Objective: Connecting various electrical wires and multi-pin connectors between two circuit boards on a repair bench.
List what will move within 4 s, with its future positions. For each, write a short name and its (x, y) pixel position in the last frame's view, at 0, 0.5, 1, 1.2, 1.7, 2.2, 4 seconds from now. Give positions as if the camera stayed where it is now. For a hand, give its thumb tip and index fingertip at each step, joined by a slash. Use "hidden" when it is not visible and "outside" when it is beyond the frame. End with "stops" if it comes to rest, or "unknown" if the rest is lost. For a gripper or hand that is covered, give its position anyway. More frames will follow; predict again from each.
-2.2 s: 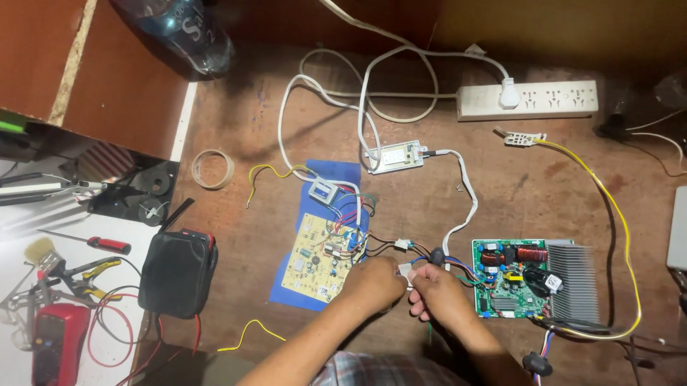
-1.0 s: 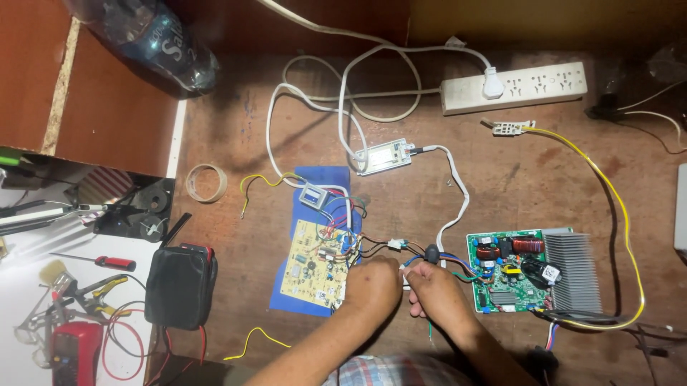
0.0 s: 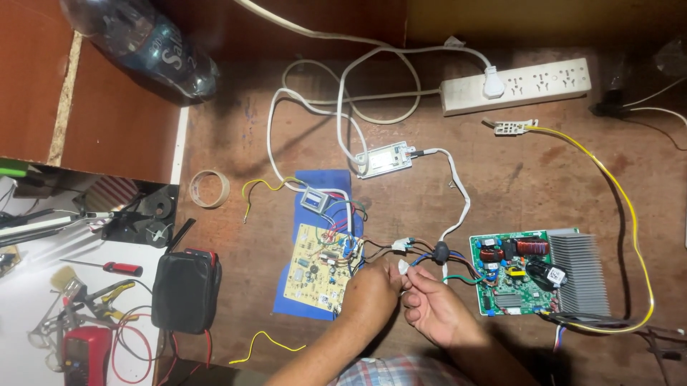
blue wire with taped splice: (405, 267) (408, 269) (409, 269) (413, 263) (416, 256) (405, 271) (402, 268)
left hand: (396, 277)/(394, 282) (399, 287)/(399, 286) (401, 278)/(396, 279) (399, 275)/(399, 270) (400, 271)/(402, 267) (402, 305)/(401, 304) (403, 302)/(402, 299)
right hand: (408, 271)/(408, 269) (411, 269)/(408, 274) (409, 281)/(401, 277) (410, 293)/(395, 286) (469, 354)/(454, 342) (452, 348)/(452, 328) (449, 306)/(449, 295)

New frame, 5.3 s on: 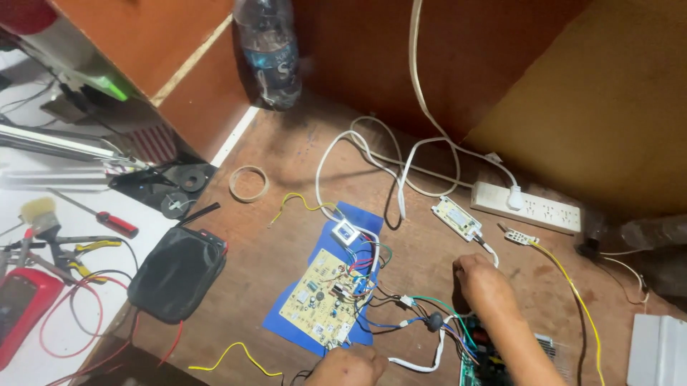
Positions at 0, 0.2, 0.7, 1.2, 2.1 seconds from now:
left hand: outside/(370, 374) (339, 332)/(344, 321) (276, 312)/(283, 308) (288, 273)/(295, 264) (274, 203)/(277, 199)
right hand: (460, 273)/(459, 271) (458, 281)/(456, 273) (381, 251)/(377, 240) (347, 239)/(354, 223) (404, 286)/(405, 271)

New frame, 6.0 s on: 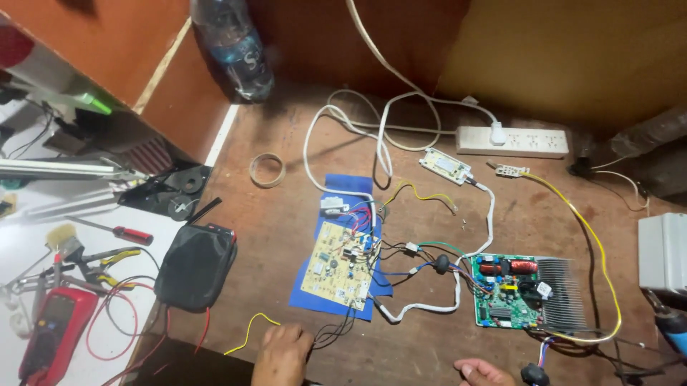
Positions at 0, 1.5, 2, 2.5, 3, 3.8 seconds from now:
thin black sensor wires: (331, 333) (325, 311) (330, 320) stops
left hand: (300, 351)/(304, 345) (300, 237)/(305, 234) (310, 278)/(305, 281) (326, 268)/(312, 264) (320, 272)/(313, 268) (332, 279)/(318, 284)

